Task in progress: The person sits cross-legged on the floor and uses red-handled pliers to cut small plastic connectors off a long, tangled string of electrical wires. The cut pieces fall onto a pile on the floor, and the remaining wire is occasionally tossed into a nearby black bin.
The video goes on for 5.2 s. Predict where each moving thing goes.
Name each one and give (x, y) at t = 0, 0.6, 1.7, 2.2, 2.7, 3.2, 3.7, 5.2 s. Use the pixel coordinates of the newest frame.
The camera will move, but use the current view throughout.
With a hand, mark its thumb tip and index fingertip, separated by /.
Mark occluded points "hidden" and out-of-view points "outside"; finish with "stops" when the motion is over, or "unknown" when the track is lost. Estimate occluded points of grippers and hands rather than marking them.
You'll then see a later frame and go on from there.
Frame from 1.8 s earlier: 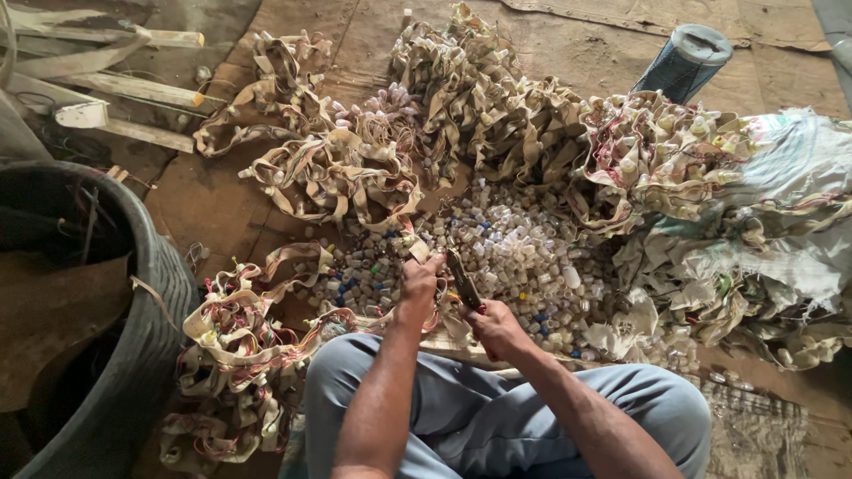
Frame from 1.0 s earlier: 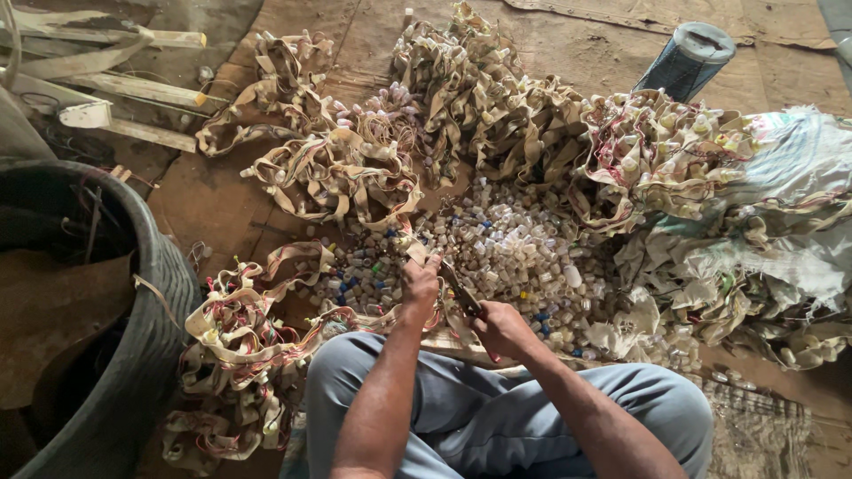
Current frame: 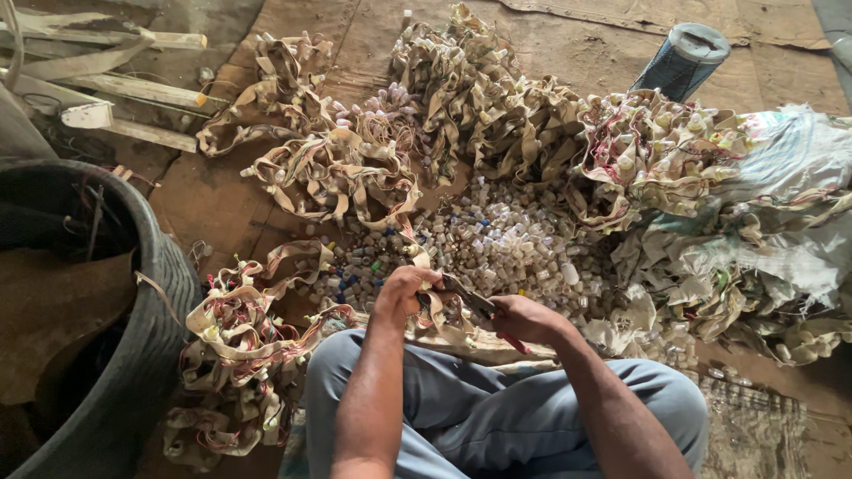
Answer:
red-handled pliers: (482, 305) (481, 280) (480, 326) (487, 327) (487, 327) (487, 327) (483, 324) (456, 304)
long beige wire strip with connectors: (426, 278) (429, 270) (426, 292) (449, 279) (446, 270) (437, 276) (425, 276) (411, 269)
left hand: (407, 279)/(425, 279) (438, 261)/(443, 264) (420, 300)/(420, 300) (452, 309)/(452, 308) (452, 268)/(453, 272) (444, 270)/(441, 274) (437, 275)/(438, 280) (420, 268)/(418, 251)
right hand: (495, 323)/(490, 324) (479, 299)/(474, 306) (473, 320)/(481, 316) (458, 279)/(463, 264) (464, 270)/(460, 276) (467, 264)/(465, 274) (493, 338)/(507, 313) (461, 325)/(462, 331)

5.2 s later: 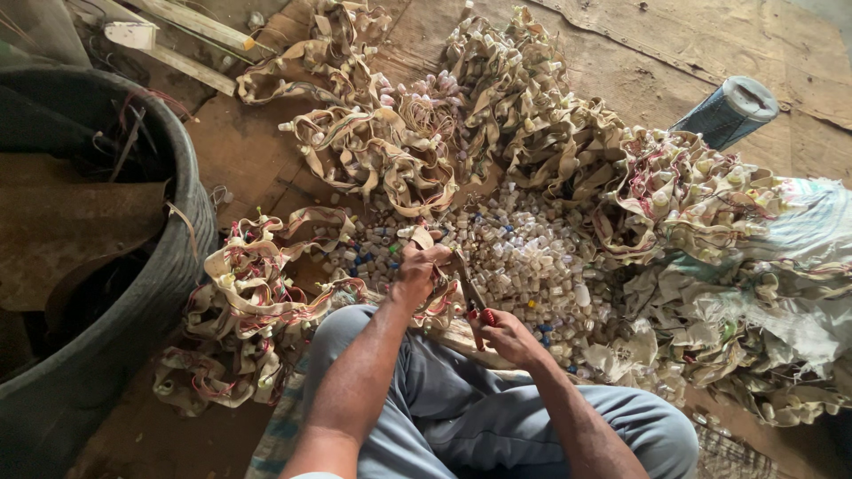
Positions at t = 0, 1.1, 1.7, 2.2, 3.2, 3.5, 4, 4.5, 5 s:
red-handled pliers: (474, 301) (471, 293) (524, 275) (489, 309) (492, 323) stops
long beige wire strip with connectors: (430, 257) (430, 258) (437, 264) (456, 261) (477, 281) stops
left hand: (440, 258)/(441, 241) (447, 251)/(443, 239) (449, 269)/(442, 259) (443, 278)/(455, 266) (480, 280)/(484, 281) stops
right hand: (473, 323)/(471, 328) (463, 308)/(471, 328) (511, 288)/(510, 300) (489, 321)/(490, 326) (493, 282)/(483, 282) (490, 292)/(487, 282) (493, 285)/(488, 280) (505, 290)/(499, 279) (484, 287)/(479, 280)

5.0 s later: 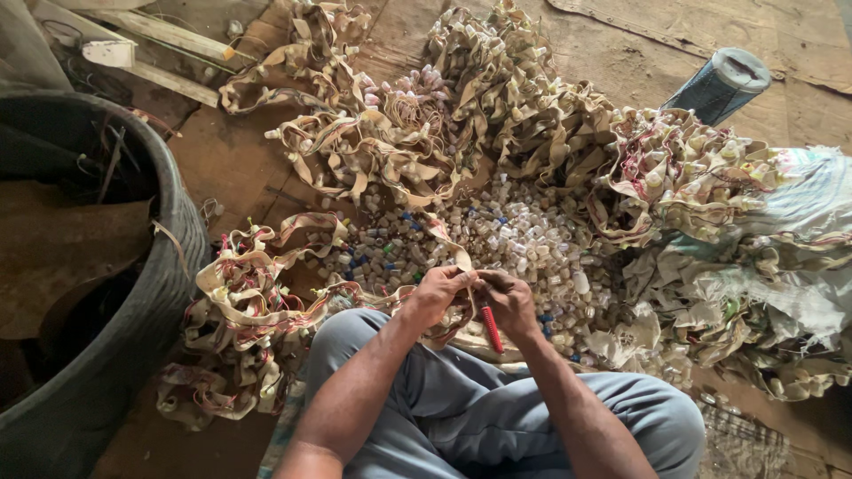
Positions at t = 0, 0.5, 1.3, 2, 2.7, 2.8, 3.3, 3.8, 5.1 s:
red-handled pliers: (487, 315) (487, 315) (490, 312) (486, 285) (474, 287) (468, 290) (463, 293) (463, 292) (489, 313)
long beige wire strip with connectors: (467, 273) (459, 266) (440, 263) (421, 253) (411, 241) (410, 241) (418, 240) (421, 242) (466, 269)
left hand: (471, 271)/(476, 280) (467, 275)/(466, 283) (455, 267)/(452, 262) (437, 251)/(434, 255) (426, 238)/(420, 231) (425, 238)/(419, 230) (434, 241)/(428, 237) (438, 245)/(433, 241) (468, 306)/(468, 301)
right hand: (479, 280)/(473, 274) (493, 276)/(487, 273) (491, 319)/(516, 306) (484, 303)/(481, 302) (474, 308)/(472, 315) (469, 312)/(468, 314) (464, 313)/(460, 317) (464, 315)/(472, 316) (475, 288)/(477, 272)

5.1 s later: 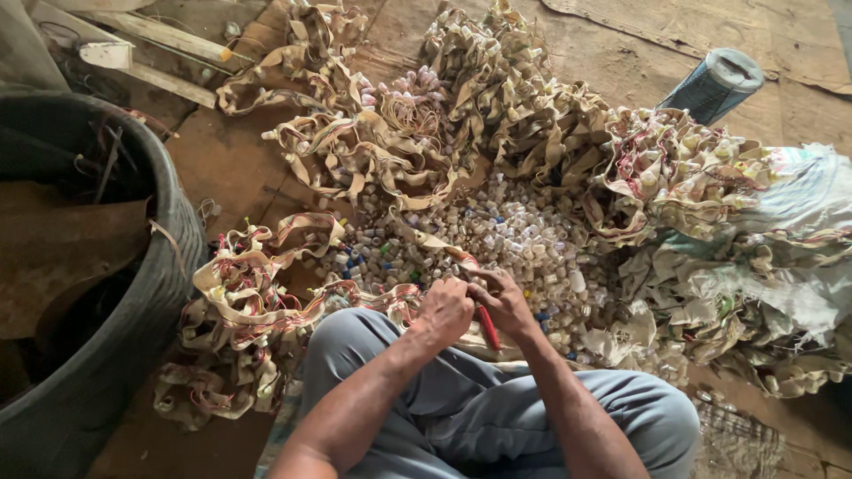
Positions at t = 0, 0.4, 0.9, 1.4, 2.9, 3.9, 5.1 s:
red-handled pliers: (485, 315) (485, 315) (485, 315) (485, 315) (484, 295) (466, 290) (487, 308)
long beige wire strip with connectors: (463, 269) (481, 273) (469, 272) (464, 271) (434, 265) (418, 253) (452, 264)
left hand: (466, 306)/(465, 300) (471, 286)/(467, 294) (471, 277)/(472, 283) (465, 273)/(466, 281) (453, 262)/(443, 257) (431, 248)/(423, 245) (450, 280)/(452, 273)
right hand: (473, 287)/(475, 272) (499, 270)/(489, 265) (482, 279)/(478, 277) (497, 277)/(495, 266) (484, 320)/(500, 309) (468, 313)/(470, 317) (489, 284)/(499, 270)

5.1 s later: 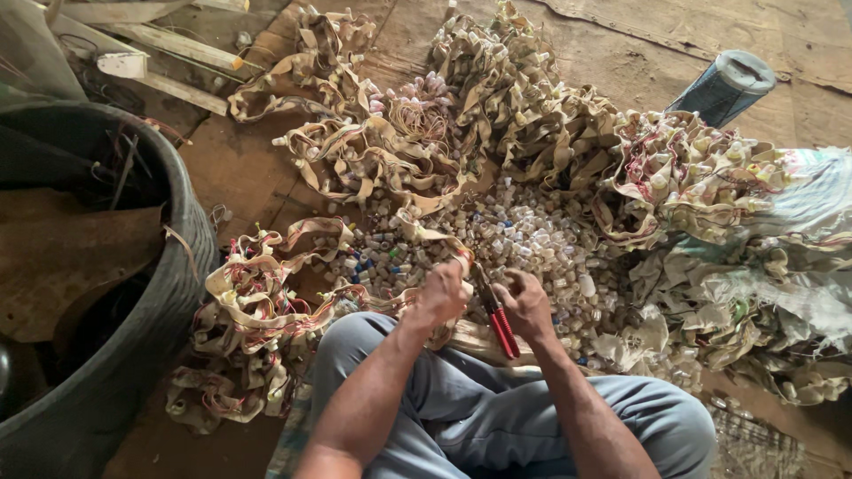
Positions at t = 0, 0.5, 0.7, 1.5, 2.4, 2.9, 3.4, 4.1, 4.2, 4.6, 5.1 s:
red-handled pliers: (494, 311) (506, 332) (506, 332) (506, 332) (500, 314) (499, 284) (481, 297) (482, 296) (482, 297) (481, 289) (492, 321)
long beige wire strip with connectors: (459, 267) (488, 272) (479, 270) (471, 273) (442, 260) (432, 253) (427, 247) (430, 247) (431, 247) (427, 248) (456, 260)
left hand: (457, 283)/(459, 276) (488, 287)/(493, 282) (476, 272)/(484, 271) (484, 277)/(472, 274) (460, 264)/(449, 253) (455, 254)/(437, 249) (444, 251)/(426, 241) (447, 250)/(432, 242) (447, 250)/(432, 242) (447, 249)/(429, 238) (458, 280)/(458, 249)
right hand: (497, 287)/(506, 273) (491, 282)/(500, 264) (490, 291)/(493, 264) (497, 280)/(491, 280) (498, 328)/(511, 320) (500, 311)/(494, 304) (488, 333)/(489, 327) (492, 331)/(492, 326) (493, 329)/(493, 325) (478, 306)/(482, 320) (491, 297)/(495, 289)

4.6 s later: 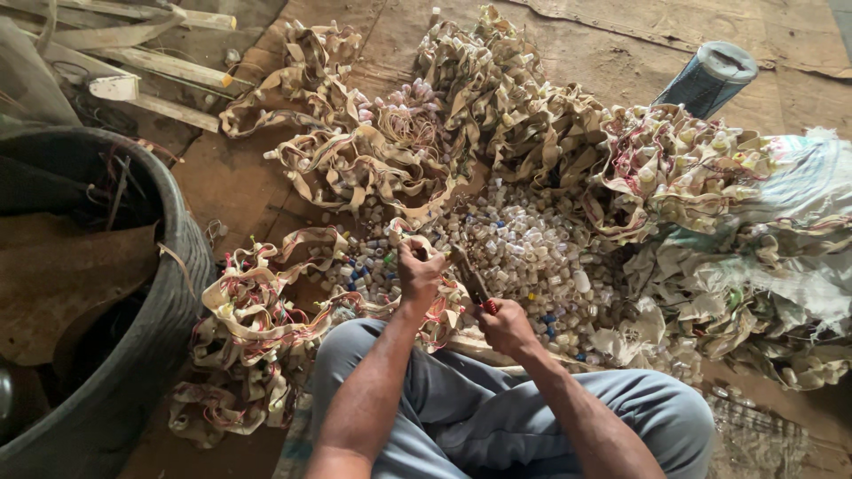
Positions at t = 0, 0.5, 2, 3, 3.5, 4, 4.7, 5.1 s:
red-handled pliers: (477, 289) (489, 320) (489, 320) (491, 282) (478, 292) stops
long beige wire strip with connectors: (422, 250) (452, 261) (445, 265) (424, 248) (418, 242) (424, 242) (428, 243) (431, 243)
left hand: (442, 250)/(423, 240) (454, 281)/(453, 250) (458, 272)/(451, 267) (437, 249)/(430, 244) (429, 241)/(420, 239) (436, 249)/(429, 243) stops
right hand: (475, 306)/(480, 319) (488, 296)/(492, 288) (487, 298)/(489, 285) (489, 300)/(489, 298) (474, 313)/(478, 311) (468, 320)/(475, 320) (470, 321)/(476, 317) (471, 314)/(480, 310)

